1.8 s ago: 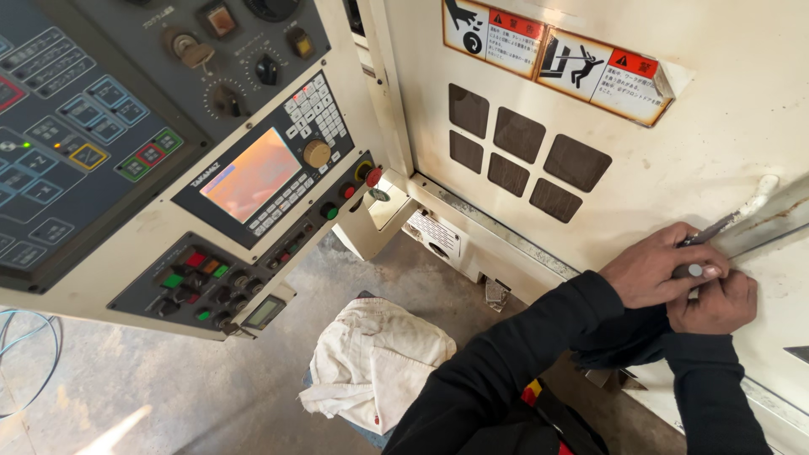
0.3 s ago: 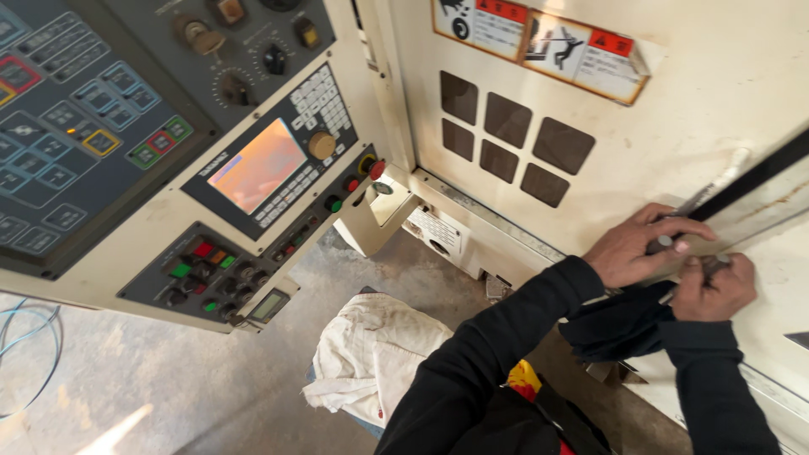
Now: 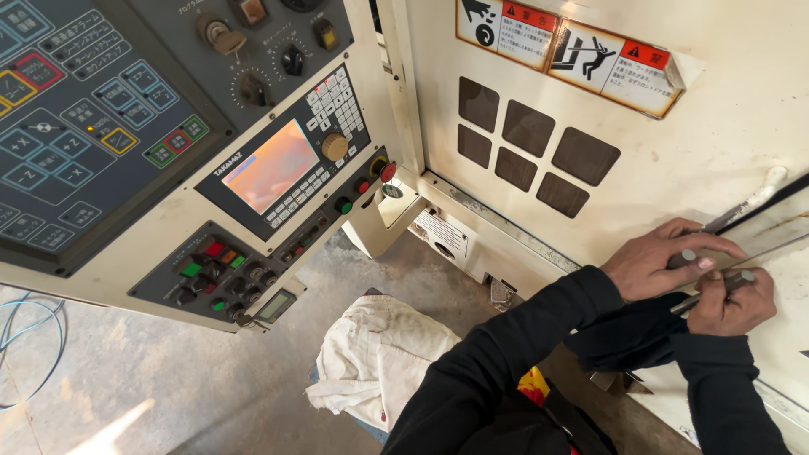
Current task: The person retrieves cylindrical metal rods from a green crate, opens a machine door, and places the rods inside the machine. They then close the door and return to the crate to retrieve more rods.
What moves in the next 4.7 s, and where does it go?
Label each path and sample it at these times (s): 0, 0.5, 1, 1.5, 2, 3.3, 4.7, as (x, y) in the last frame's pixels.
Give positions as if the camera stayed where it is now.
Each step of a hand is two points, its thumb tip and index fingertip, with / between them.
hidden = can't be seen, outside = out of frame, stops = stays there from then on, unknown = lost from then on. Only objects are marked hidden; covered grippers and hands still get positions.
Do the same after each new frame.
cylindrical metal rod: (738, 279) (734, 284) (736, 289) (697, 303) (690, 303) (737, 290) (728, 288)
left hand: (713, 267)/(729, 256) (710, 272)/(731, 269) (708, 273)/(721, 279) (717, 272)/(732, 254) (720, 274)/(724, 261) (710, 278)/(719, 280) (705, 278)/(710, 281)
right hand: (714, 277)/(702, 274) (712, 280)/(704, 273) (719, 288)/(712, 277) (705, 282)/(687, 272) (701, 280)/(679, 269) (717, 283)/(707, 279) (707, 280)/(703, 286)

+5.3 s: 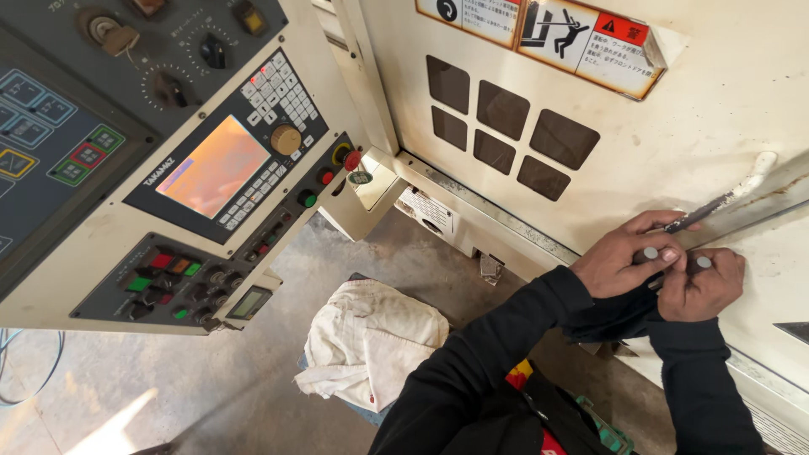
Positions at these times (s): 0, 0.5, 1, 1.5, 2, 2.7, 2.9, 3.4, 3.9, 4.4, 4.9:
cylindrical metal rod: (645, 255) (645, 256) (648, 259) (586, 298) (525, 408) outside outside (607, 454) (608, 444) (597, 439) (603, 440)
cylindrical metal rod: (696, 264) (695, 264) (700, 261) (648, 319) (552, 418) outside outside (623, 440) (622, 430) (610, 425) (618, 429)
left hand: (675, 259)/(680, 260) (676, 259)/(680, 260) (676, 261)/(682, 258) (608, 290)/(618, 283) (539, 420)/(545, 403) outside outside/(512, 446) outside/(524, 453) outside outside outside
right hand: (676, 255)/(677, 269) (675, 253)/(677, 269) (677, 254)/(677, 262) (631, 313)/(617, 308) (548, 423)/(537, 417) outside outside (613, 441)/(599, 441) (612, 428)/(599, 432) (600, 424)/(588, 428) (607, 426)/(595, 430)

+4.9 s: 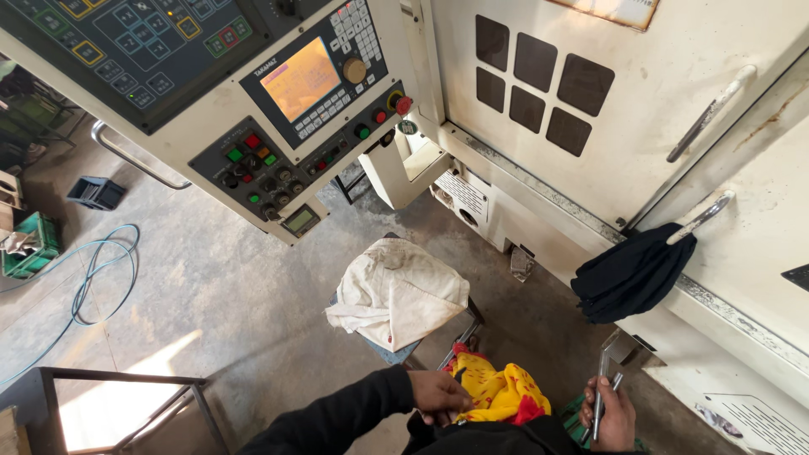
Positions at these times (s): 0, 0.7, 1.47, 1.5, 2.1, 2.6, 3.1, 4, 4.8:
cream sliding machine door with windows: (561, 33) (561, 33) (561, 33) (561, 33) (561, 33) (561, 33) (542, 37) (517, 25) (471, 9)
cylindrical metal rod: (599, 392) (603, 389) (548, 306) (545, 302) (497, 271) (493, 272) (626, 158) (614, 152) (558, 122)
cylindrical metal rod: (616, 383) (618, 381) (605, 319) (604, 316) (591, 260) (715, 202) stops
left hand: (466, 413)/(470, 415) (512, 408)/(530, 383) (511, 291)/(525, 280) (519, 290)/(532, 283) (481, 250)/(495, 254) (511, 270)/(524, 298) (641, 162)/(661, 146) (641, 150)/(638, 158) (582, 116)/(583, 127)
right hand: (604, 378)/(592, 383) (602, 374)/(594, 376) (549, 309)/(540, 304) (544, 306)/(535, 299) (582, 258)/(575, 255) (707, 202)/(702, 200) (702, 204)/(706, 203) (699, 200)/(691, 202) (705, 198)/(693, 204)

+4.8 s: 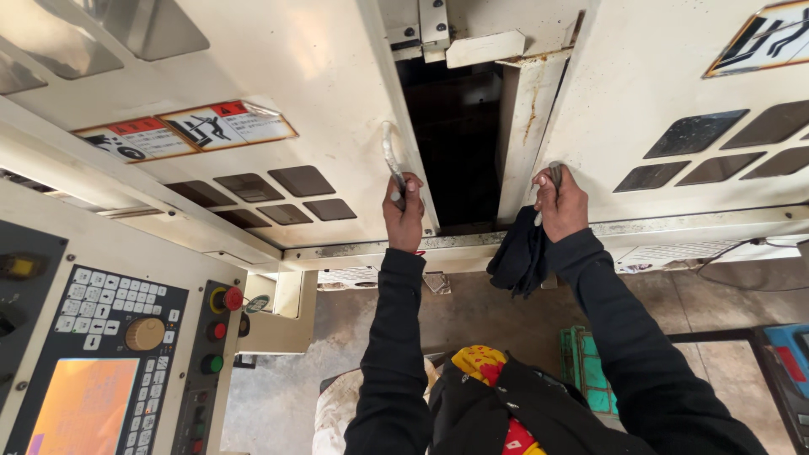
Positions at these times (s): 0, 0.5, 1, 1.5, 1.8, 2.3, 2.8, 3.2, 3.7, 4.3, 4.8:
cream sliding machine door with windows: (230, 158) (211, 164) (253, 163) (260, 160) (243, 161) (203, 168) (201, 168) (196, 167) (213, 162) (247, 155) (220, 160)
cylindrical metal rod: (397, 198) (368, 203) (349, 218) (351, 216) (348, 213) (355, 204) (354, 203) (356, 203) (365, 196) (373, 190) (365, 201)
cylindrical metal rod: (555, 176) (553, 179) (532, 182) (535, 181) (536, 182) (551, 178) (554, 177) (559, 176) (567, 175) (572, 164) (565, 172)
left hand: (412, 181)/(419, 187) (377, 187)/(383, 189) (351, 191)/(354, 198) (350, 189)/(355, 194) (353, 191)/(355, 194) (365, 187)/(372, 191) (366, 186)/(373, 189) (367, 185)/(375, 189) (375, 175)/(376, 169) (378, 172)/(382, 170) (373, 180)/(377, 183)
right hand: (543, 174)/(538, 182) (541, 179)/(537, 181) (527, 188)/(530, 179) (528, 187)/(526, 186) (528, 188)/(532, 176) (539, 180)/(532, 185) (541, 177)/(533, 184) (544, 177)/(538, 183) (554, 171)/(550, 178) (559, 167)/(555, 178) (551, 173)/(546, 179)

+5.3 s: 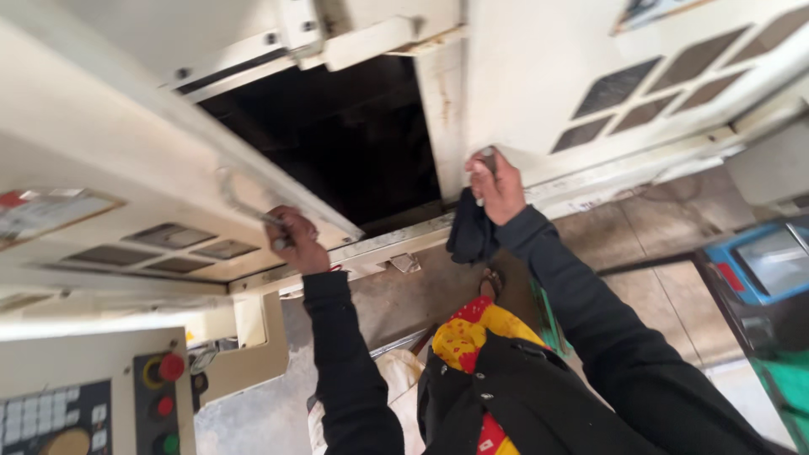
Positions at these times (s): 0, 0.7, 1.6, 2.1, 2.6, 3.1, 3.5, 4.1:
cream sliding machine door with windows: (107, 230) (146, 220) (160, 221) (131, 219) (56, 234) (33, 239) (20, 244) (19, 245)
cylindrical metal rod: (283, 240) (283, 246) (283, 247) (270, 245) (254, 246) (223, 253) (210, 256) (208, 256)
left hand: (289, 215)/(292, 212) (281, 217)/(290, 221) (270, 218)/(283, 224) (273, 219)/(283, 221) (258, 221)/(266, 219) (221, 227)/(232, 225) (205, 231)/(218, 229) (202, 232)/(215, 231)

